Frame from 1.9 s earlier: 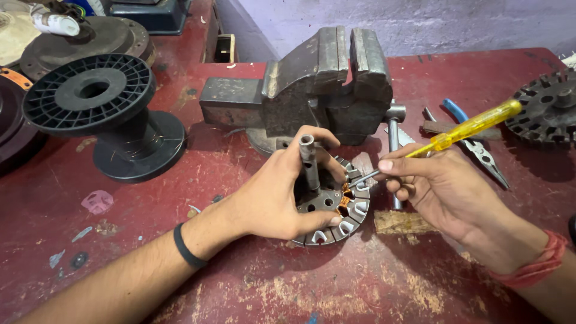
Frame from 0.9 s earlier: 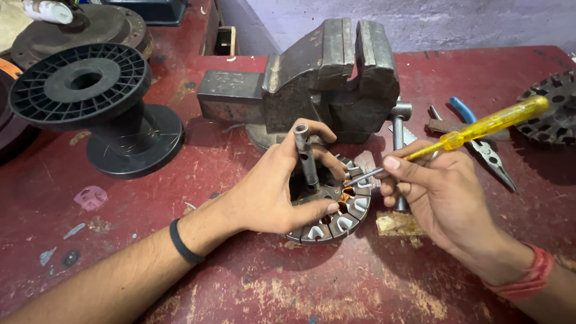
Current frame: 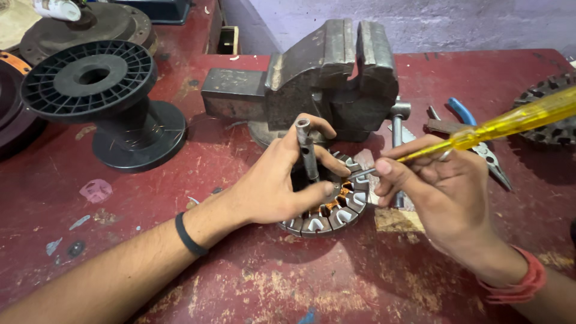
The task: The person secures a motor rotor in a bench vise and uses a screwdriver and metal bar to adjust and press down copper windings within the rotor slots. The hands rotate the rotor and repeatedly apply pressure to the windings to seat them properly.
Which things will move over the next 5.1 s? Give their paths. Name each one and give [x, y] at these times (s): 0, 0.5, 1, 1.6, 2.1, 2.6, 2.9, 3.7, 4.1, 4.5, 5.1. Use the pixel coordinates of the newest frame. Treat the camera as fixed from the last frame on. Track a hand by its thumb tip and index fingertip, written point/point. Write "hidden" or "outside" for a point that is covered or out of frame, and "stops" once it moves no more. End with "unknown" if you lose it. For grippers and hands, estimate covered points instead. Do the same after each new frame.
yellow-handled screwdriver: [464, 140] [468, 148] [479, 157] [481, 165] [467, 171] [458, 134] [439, 120] [521, 125] [488, 124] [465, 135] [461, 142]
left hand: [327, 187]/[329, 136] [305, 178]/[327, 135] [306, 178]/[322, 137] [310, 184]/[328, 136] [307, 182]/[325, 136] [310, 181]/[326, 136] [311, 182]/[323, 137] [324, 158]/[320, 145] [330, 182]/[334, 155] [332, 201]/[339, 159] [332, 204]/[345, 163]
right hand: [387, 167]/[384, 164] [387, 165]/[388, 165] [401, 169]/[398, 166] [399, 172]/[398, 170] [390, 179]/[390, 176] [385, 160]/[384, 157] [373, 163]/[372, 155] [442, 136]/[435, 143] [426, 147]/[409, 152] [398, 164]/[389, 165] [396, 164]/[390, 169]

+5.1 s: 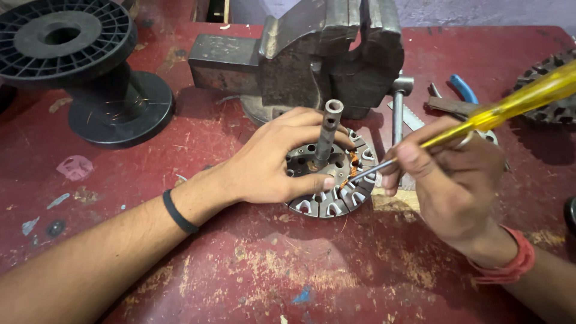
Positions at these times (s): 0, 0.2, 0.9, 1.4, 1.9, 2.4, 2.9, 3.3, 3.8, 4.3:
yellow-handled screwdriver: [479, 121] [484, 128] [456, 125] [455, 139] [460, 163] [462, 178] [461, 182] [458, 181] [535, 216] [493, 52]
left hand: [331, 187]/[347, 143] [307, 171]/[345, 142] [311, 175]/[333, 150] [322, 200]/[339, 163] [330, 200]/[340, 150] [327, 206]/[336, 157] [328, 205]/[337, 159] [329, 207]/[337, 159] [330, 206]/[338, 157] [327, 205]/[340, 156]
right hand: [405, 144]/[396, 150] [408, 149]/[397, 153] [402, 149]/[394, 152] [394, 170]/[393, 162] [392, 181]/[391, 174] [393, 181]/[394, 179] [381, 179]/[389, 179] [383, 177]/[388, 180] [423, 199]/[429, 202] [488, 79]/[497, 68]

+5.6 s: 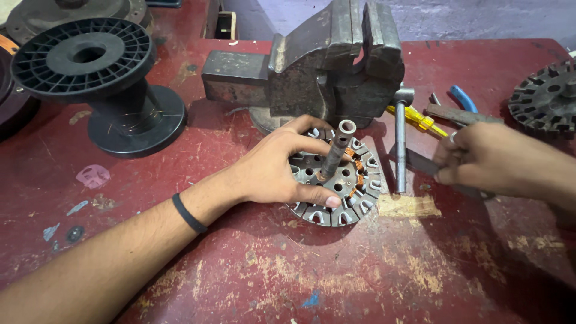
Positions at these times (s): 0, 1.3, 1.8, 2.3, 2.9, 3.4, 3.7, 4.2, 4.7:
flat steel hacksaw blade: [434, 170] [359, 186] [368, 188] [369, 183] [370, 180] [388, 182] [407, 159] [406, 137] [398, 131]
right hand: [458, 181]/[460, 179] [391, 215]/[370, 189] [382, 214]/[368, 191] [384, 210]/[371, 185] [385, 205]/[368, 184] [402, 211]/[373, 167] [422, 173]/[421, 145] [374, 165]/[372, 139] [370, 159]/[364, 145]

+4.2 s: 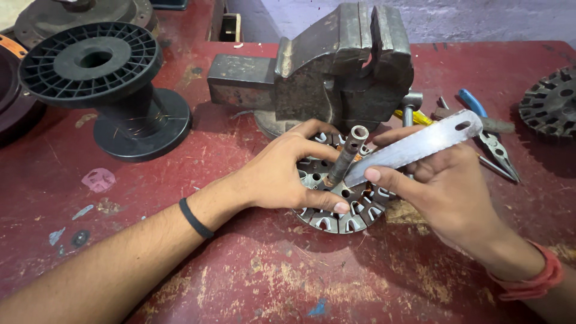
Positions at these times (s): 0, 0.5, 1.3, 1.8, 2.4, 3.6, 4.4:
flat steel hacksaw blade: [414, 148] [406, 142] [427, 175] [423, 215] [414, 233] [403, 226] [404, 224]
right hand: [380, 172]/[378, 145] [375, 166]/[370, 152] [379, 194]/[382, 175] [364, 213]/[365, 191] [385, 226]/[358, 194] [369, 217]/[356, 188] [368, 214]/[357, 189]

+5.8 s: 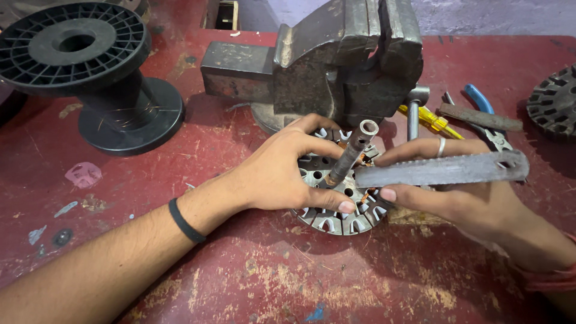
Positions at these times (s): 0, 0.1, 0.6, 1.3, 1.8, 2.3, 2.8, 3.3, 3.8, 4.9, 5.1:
flat steel hacksaw blade: [439, 171] [440, 173] [438, 196] [435, 204] [440, 210] [432, 215] [431, 214] [440, 218] [438, 210] stops
right hand: [387, 196]/[379, 166] [391, 200]/[382, 174] [386, 208]/[379, 186] [379, 207]/[375, 185] [380, 208]/[376, 189] [379, 209]/[370, 189] [379, 215]/[373, 192] [382, 218]/[375, 200] [387, 210]/[374, 185] [389, 212]/[383, 189] [393, 214]/[383, 190]

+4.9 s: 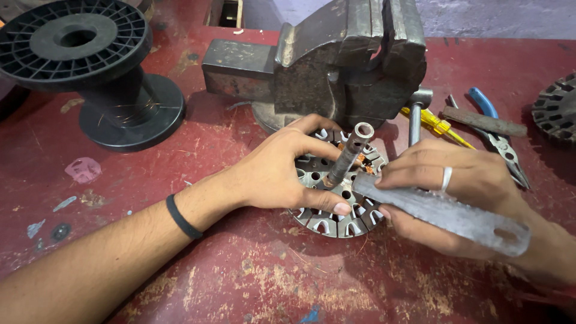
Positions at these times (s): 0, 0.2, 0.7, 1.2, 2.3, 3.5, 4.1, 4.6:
flat steel hacksaw blade: [439, 212] [439, 212] [438, 207] [432, 205] [439, 203] [445, 197] [431, 210] [438, 208]

